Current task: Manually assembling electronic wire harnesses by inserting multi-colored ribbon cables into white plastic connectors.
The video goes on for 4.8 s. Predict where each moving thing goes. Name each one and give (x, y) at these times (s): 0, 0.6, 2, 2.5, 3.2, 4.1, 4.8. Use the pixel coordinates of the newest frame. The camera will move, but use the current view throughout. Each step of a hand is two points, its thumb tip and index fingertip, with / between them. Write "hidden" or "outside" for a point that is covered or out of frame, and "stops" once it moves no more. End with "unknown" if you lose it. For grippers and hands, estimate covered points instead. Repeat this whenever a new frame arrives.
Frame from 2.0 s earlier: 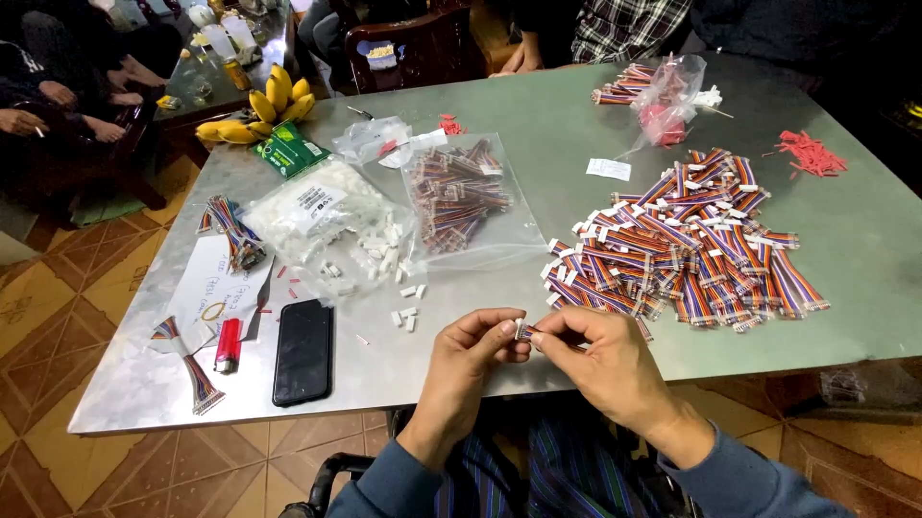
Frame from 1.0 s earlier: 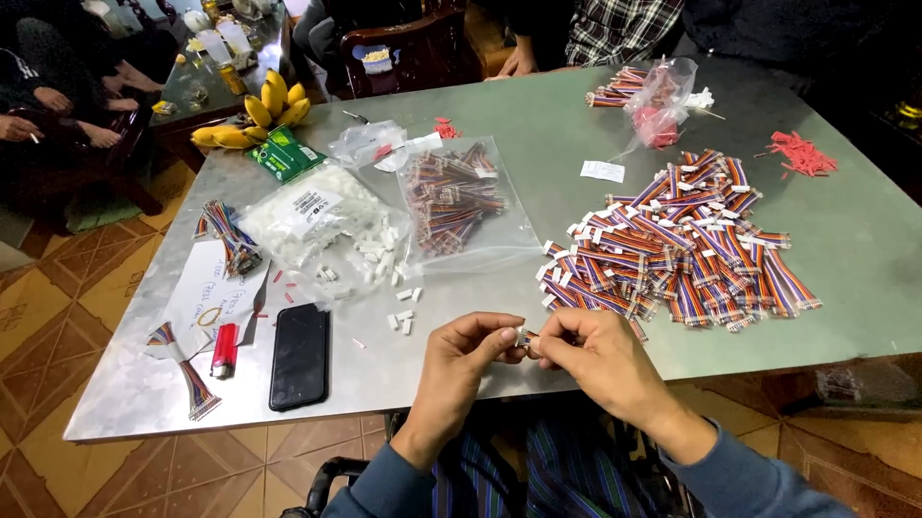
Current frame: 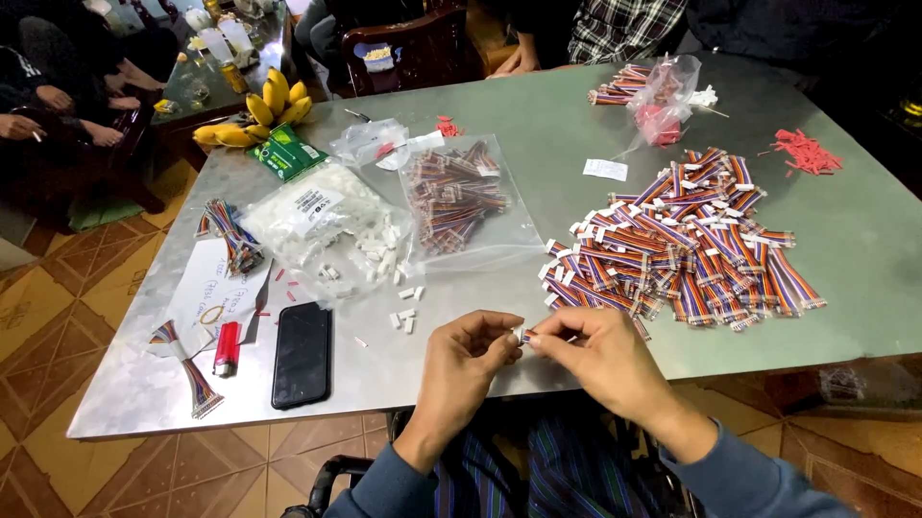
left hand: (518, 335)/(523, 326) (518, 333)/(522, 330) (517, 336)/(525, 333) (512, 336)/(522, 326) (510, 321)/(519, 337) (512, 321)/(510, 345) (511, 319)/(508, 345)
right hand: (533, 338)/(529, 349) (532, 334)/(531, 346) (526, 343)/(526, 349) (530, 341)/(526, 348) (520, 336)/(517, 349) stops

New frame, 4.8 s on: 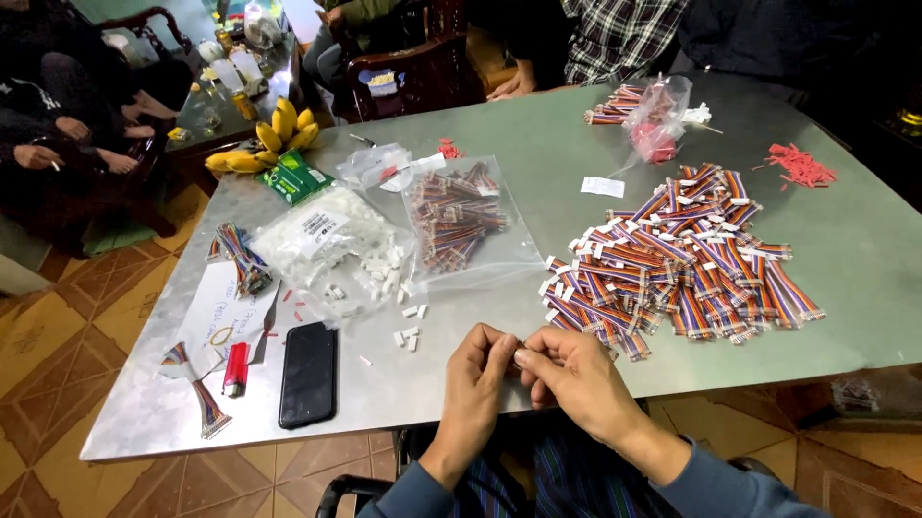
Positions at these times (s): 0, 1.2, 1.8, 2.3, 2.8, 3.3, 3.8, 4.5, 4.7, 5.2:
multicolored ribbon cable: (521, 353) (593, 329) (577, 352) (558, 334) (612, 264) hidden hidden hidden hidden hidden
clear zip bag of ribbon cables: (464, 223) (464, 223) (464, 223) (464, 223) (464, 223) (458, 198) (456, 202) (464, 206) stops
bunch of ribbon cables: hidden hidden hidden hidden hidden hidden (458, 231) (481, 268) (490, 298) (479, 270)
left hand: (511, 336)/(508, 361) (497, 288)/(485, 259) (552, 310)/(556, 327) (547, 310)/(551, 325) (506, 286)/(500, 274) (464, 250)/(458, 193) (482, 241)/(478, 218) (488, 246)/(490, 234) (503, 287)/(478, 253) (518, 288)/(467, 245)
right hand: (516, 354)/(526, 376) (581, 311)/(577, 310) (563, 330)/(559, 337) (547, 339)/(553, 347) (600, 271)/(609, 245) (532, 361)/(534, 359) (541, 345)/(545, 349) (541, 342)/(544, 346) (546, 343)/(544, 338) (551, 339)/(548, 332)

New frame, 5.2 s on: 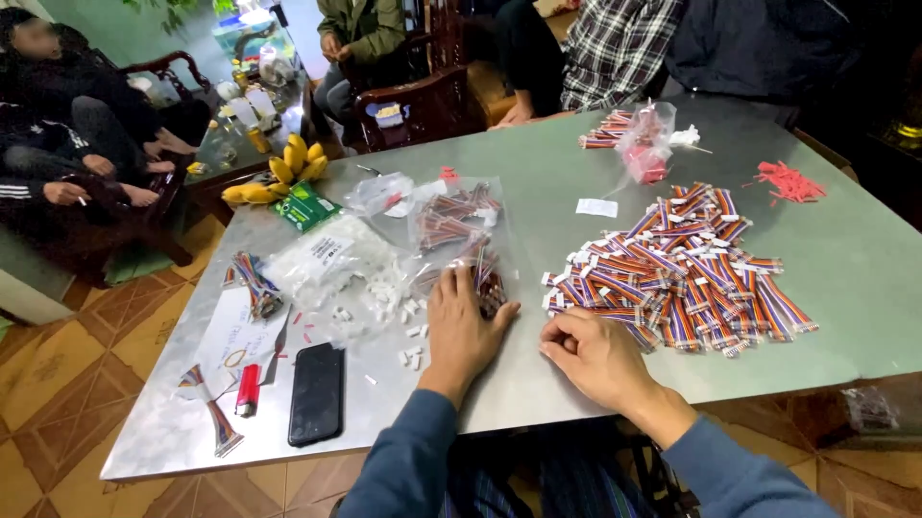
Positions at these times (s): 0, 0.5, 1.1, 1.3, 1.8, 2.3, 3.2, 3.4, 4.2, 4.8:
multicolored ribbon cable: hidden hidden (482, 284) (501, 323) (531, 364) (515, 361) (520, 367) (519, 366) (525, 379) (531, 382)
left hand: (517, 304)/(468, 264) (490, 312)/(465, 300) (477, 285)/(474, 282) (499, 325)/(484, 325) (549, 413)/(516, 388) (512, 382)/(519, 390) (519, 389)/(523, 398) (517, 387)/(521, 399) (528, 399)/(528, 412) (525, 403)/(527, 416)
right hand: (549, 352)/(546, 346) (549, 351)/(545, 346) (543, 349)/(548, 347) (548, 344)/(546, 345) (528, 359)/(544, 382) (511, 379)/(510, 381) (521, 366)/(526, 378) (520, 366)/(526, 379) (515, 377)/(535, 388) (518, 367)/(534, 385)

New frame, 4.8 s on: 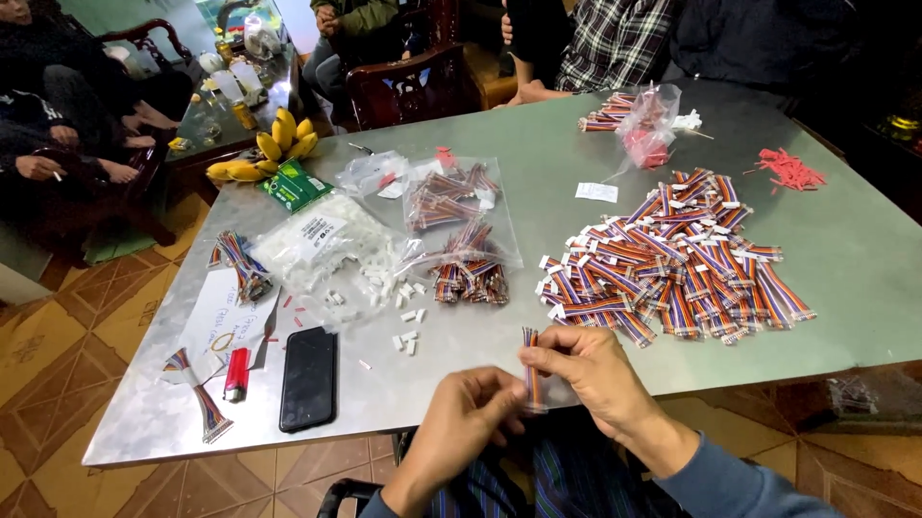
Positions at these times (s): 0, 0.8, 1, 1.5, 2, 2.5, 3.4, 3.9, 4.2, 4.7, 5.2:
multicolored ribbon cable: (532, 368) (527, 405) (534, 410) (509, 375) (509, 372) (506, 369) (529, 350) (525, 349) (523, 349) (519, 355) (513, 364)
white plastic connector: hidden hidden hidden hidden hidden hidden hidden (493, 350) (488, 348) (505, 349) (506, 363)
left hand: (526, 389)/(527, 402) (514, 365)/(514, 374) (519, 368)/(515, 371) (508, 359)/(508, 365) (507, 361)/(499, 373) (501, 358)/(498, 375) (478, 337)/(475, 334) (495, 350)/(499, 345) (490, 349)/(496, 345) (507, 347)/(512, 344) (504, 354)/(505, 368)
right hand: (518, 353)/(535, 371) (508, 380)/(525, 395) (511, 385)/(527, 396) (507, 372)/(515, 389) (510, 375)/(515, 390) (505, 371)/(506, 387) (526, 350)/(533, 368) (525, 351)/(532, 366) (524, 352)/(531, 366) (519, 357)/(522, 370) (516, 366)/(519, 379)

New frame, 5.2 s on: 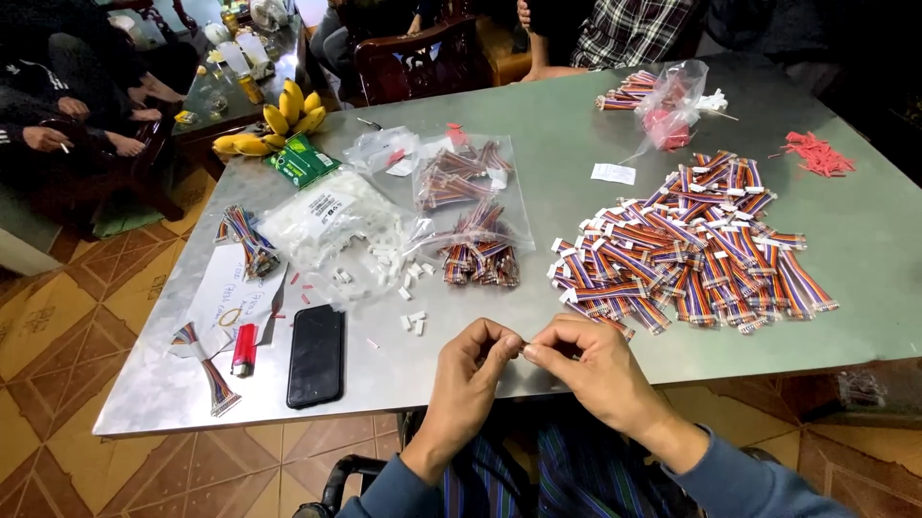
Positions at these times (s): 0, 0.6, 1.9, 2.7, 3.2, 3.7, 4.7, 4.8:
multicolored ribbon cable: (524, 347) (541, 329) (530, 327) (530, 333) (538, 338) stops
white plastic connector: (517, 345) hidden (516, 324) (521, 329) (525, 334) stops
left hand: (516, 337)/(516, 350) (477, 316)/(477, 305) (511, 321)/(517, 312) (517, 326)/(522, 317) (521, 332)/(528, 321) (521, 339)/(524, 327) stops
right hand: (527, 349)/(530, 362) (546, 333)/(542, 341) (534, 332)/(527, 339) (536, 336)/(533, 346) (541, 338)/(541, 355) (534, 341)/(533, 352) stops

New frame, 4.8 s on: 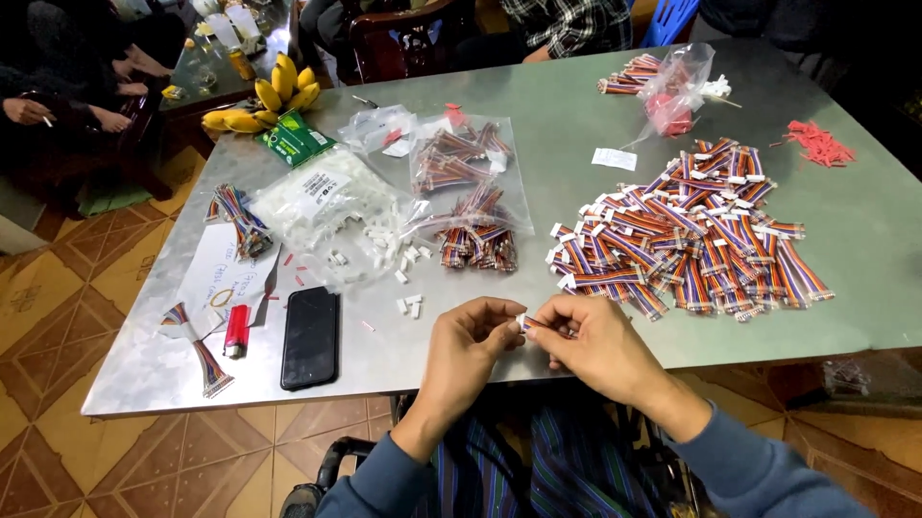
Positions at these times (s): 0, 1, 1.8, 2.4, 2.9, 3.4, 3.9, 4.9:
multicolored ribbon cable: (533, 325) (527, 328) (530, 321) (524, 323) (536, 319) (540, 315) (532, 327) (545, 302)
white plastic connector: (521, 322) (521, 321) hidden hidden (526, 311) (529, 308) (523, 321) (529, 295)
multicolored ribbon cable: hidden hidden hidden hidden hidden (474, 226) (509, 300) (513, 296)
left hand: (519, 326)/(525, 311) (518, 310)/(526, 316) (518, 307)/(520, 328) (514, 304)/(516, 325) (499, 265)/(493, 261) (466, 236)/(466, 227) (514, 307)/(521, 313) (514, 313)/(522, 315)
right hand: (530, 331)/(530, 335) (527, 324)/(528, 332) (523, 330)/(528, 340) (525, 328)/(533, 349) (528, 320)/(537, 339) (534, 321)/(535, 333) (529, 328)/(529, 329) (545, 306)/(541, 310)

